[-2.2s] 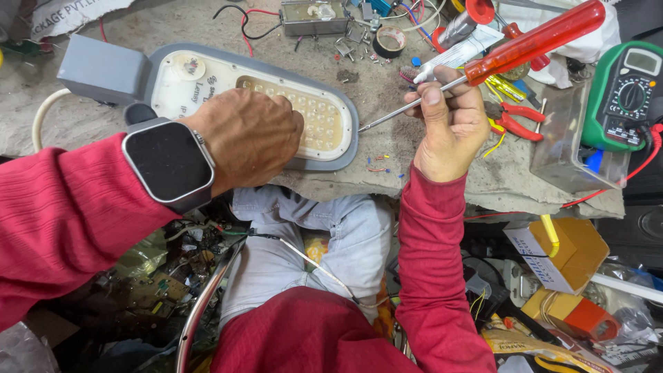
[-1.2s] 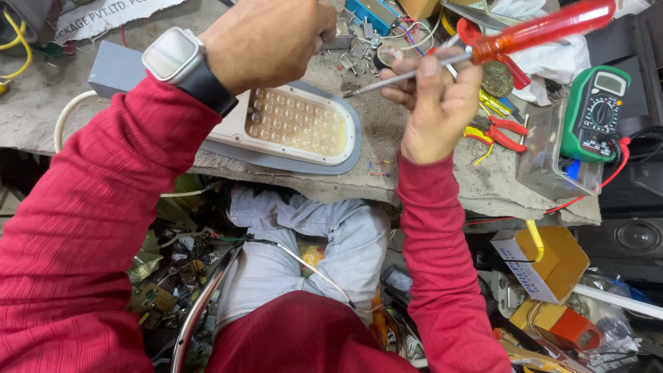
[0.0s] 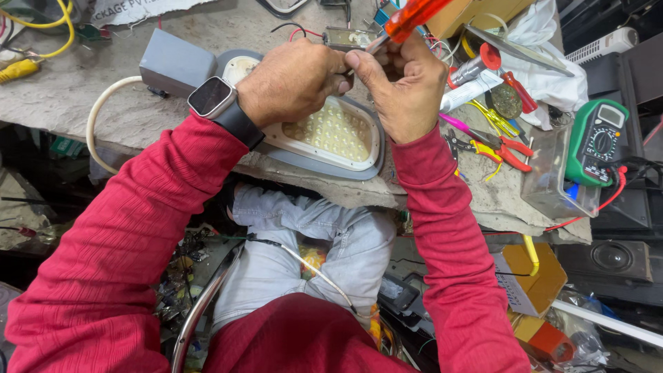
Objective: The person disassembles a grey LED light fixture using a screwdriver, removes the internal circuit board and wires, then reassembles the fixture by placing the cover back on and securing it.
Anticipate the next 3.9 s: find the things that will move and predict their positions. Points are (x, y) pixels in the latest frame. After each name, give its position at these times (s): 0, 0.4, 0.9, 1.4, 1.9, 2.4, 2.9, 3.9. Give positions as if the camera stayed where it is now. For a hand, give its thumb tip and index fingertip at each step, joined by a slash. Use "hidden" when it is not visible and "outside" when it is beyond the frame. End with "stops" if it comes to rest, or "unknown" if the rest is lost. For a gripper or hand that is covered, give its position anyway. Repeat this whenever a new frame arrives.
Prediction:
red-handled long screwdriver: (399, 25) (404, 17) (397, 7) outside outside (401, 12) (406, 9) (472, 27)
left hand: (348, 87)/(343, 77) (351, 86)/(336, 79) (349, 77)/(339, 57) (348, 80)/(341, 30) (346, 78)/(340, 32) (319, 91)/(321, 81) (333, 94)/(325, 81) (361, 27)/(342, 10)
right hand: (361, 55)/(385, 36) outside (349, 32)/(368, 2) (364, 34)/(369, 17) (359, 42)/(367, 17) (358, 43)/(369, 30) (374, 44)/(383, 15) (478, 19)/(482, 16)

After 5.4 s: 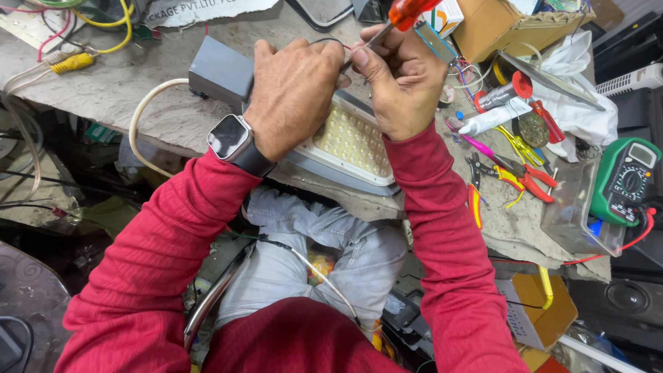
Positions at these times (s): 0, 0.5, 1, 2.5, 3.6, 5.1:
red-handled long screwdriver: (400, 17) (408, 20) (407, 17) (476, 49) (400, 61) (388, 111)
left hand: (345, 79)/(333, 68) (350, 84)/(340, 62) (354, 84)/(337, 62) (332, 86)/(326, 63) (288, 175)/(303, 138) (335, 141)/(315, 134)
right hand: (357, 50)/(366, 33) (360, 49)/(382, 23) (373, 46)/(388, 19) (517, 34)/(523, 40) (351, 102)/(368, 83) (644, 47)/(547, 46)

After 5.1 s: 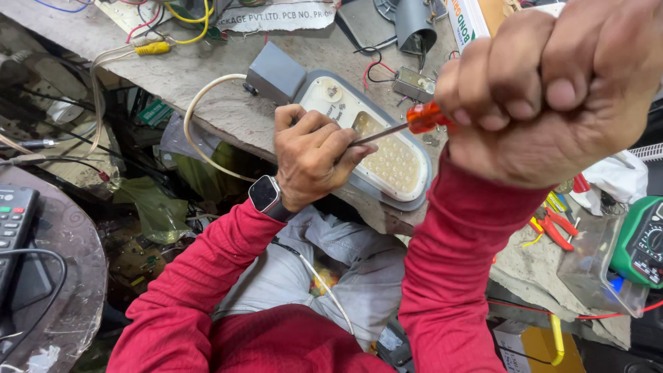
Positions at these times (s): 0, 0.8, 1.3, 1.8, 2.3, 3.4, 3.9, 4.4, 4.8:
red-handled long screwdriver: (427, 116) (469, 137) (440, 90) (433, 85) (440, 97) (551, 108) (481, 72) (405, 41) (402, 63)
left hand: (371, 149)/(355, 140) (370, 153)/(353, 142) (368, 155)/(359, 124) (361, 150)/(358, 134) (353, 169)/(356, 144) (335, 143)/(323, 149) (296, 83)/(285, 82) (290, 109)/(285, 92) (313, 113)/(307, 79)
right hand: (644, 80)/(565, 75) (375, 128)/(400, 94) (393, 123)/(410, 93) (389, 122)/(398, 96) (389, 123)/(406, 93) (508, 124)/(522, 109) (423, 94)/(447, 82) (352, 64)/(374, 50) (340, 82)/(352, 75)

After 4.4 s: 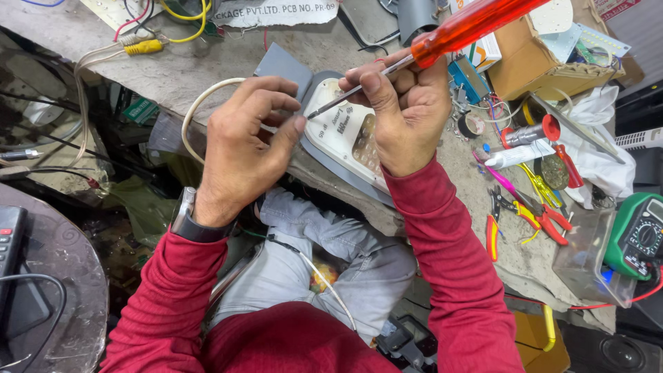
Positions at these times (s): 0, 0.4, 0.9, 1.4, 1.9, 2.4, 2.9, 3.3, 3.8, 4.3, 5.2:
red-handled long screwdriver: (427, 49) (423, 73) (422, 84) (420, 63) (419, 56) (416, 63) (569, 91) (484, 185) (473, 178) stops
white light cover with clear lens: (357, 135) (357, 135) (357, 135) (357, 135) (357, 135) (357, 135) (357, 135) (378, 150) (383, 144) (502, 113) (479, 108)
grey LED light housing: (347, 133) (347, 133) (347, 133) (347, 133) (347, 133) (347, 133) (347, 133) (347, 133) (347, 133) (347, 133) (349, 151)
left hand: (299, 123)/(295, 105) (326, 128)/(320, 92) (339, 115)/(318, 103) (345, 125)/(322, 99) (345, 121)/(326, 107) (348, 159)/(310, 114) (337, 163)/(318, 119) (365, 180)/(399, 107) (380, 169)/(410, 94) unknown
right hand: (370, 75)/(392, 59) (356, 95)/(368, 86) (348, 104)/(366, 66) (368, 95)/(382, 54) (368, 98)/(382, 59) (377, 93)/(394, 63) (535, 118)/(541, 102) (489, 198)/(498, 188) (423, 212)/(460, 143) (523, 152)/(554, 125) (409, 184)/(419, 156)

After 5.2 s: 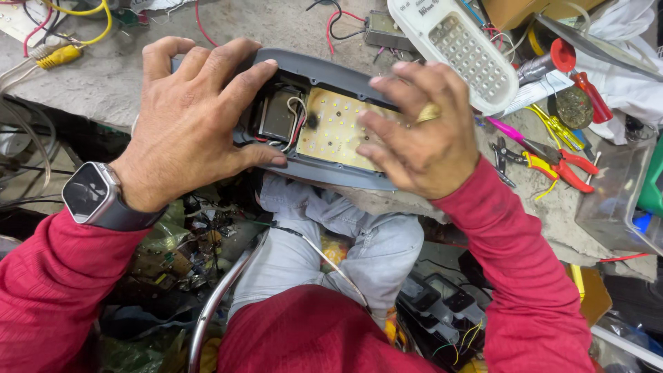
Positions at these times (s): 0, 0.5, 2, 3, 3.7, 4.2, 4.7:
grey LED light housing: (306, 116) (307, 110) (314, 112) (320, 106) (319, 111) (318, 112) (324, 112)
metal LED driver box with wires: (278, 114) (278, 114) (278, 114) (283, 103) (277, 113) (282, 112) (294, 119)
left hand: (278, 166)/(269, 62) (270, 162)/(257, 56) (268, 93)/(248, 59) (206, 77)/outside (231, 95)/(246, 74) (230, 93)/(245, 83) (267, 123)/(260, 86)
right hand: (365, 149)/(371, 114) (329, 170)/(317, 132) (335, 152)/(329, 144) (264, 144)/(282, 77) (267, 146)/(270, 87) (279, 139)/(297, 71) (318, 121)/(340, 83)

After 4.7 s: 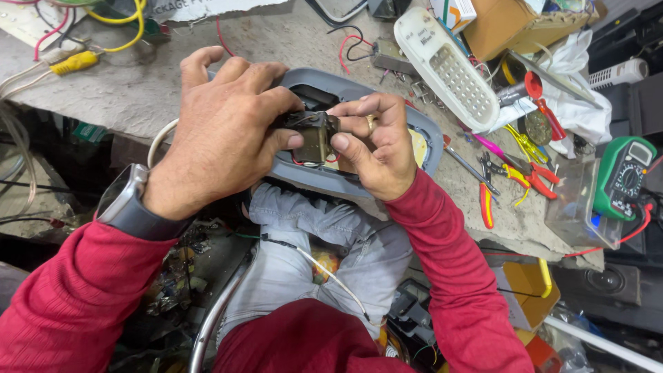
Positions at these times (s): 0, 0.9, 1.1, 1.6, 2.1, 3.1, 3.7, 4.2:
grey LED light housing: (331, 133) (322, 131) (316, 129) (322, 126) (326, 123) (326, 123) (320, 135) (326, 135)
metal LED driver box with wires: (311, 138) (315, 141) (325, 150) (345, 173) (372, 117) (381, 119) (377, 148) (383, 124)
left hand: (299, 141)/(295, 108) (281, 127)/(287, 116) (279, 119)/(283, 109) (269, 101)/(284, 81) (241, 59)/(258, 34) (202, 65)/(197, 43) (313, 136)/(332, 125) (359, 112)/(338, 114)
right hand: (339, 140)/(361, 108) (324, 155)/(345, 102) (342, 156)/(339, 102) (369, 180)/(339, 144) (393, 113)/(371, 83) (402, 112)/(376, 91) (390, 138)/(359, 118) (470, 174)/(497, 156)

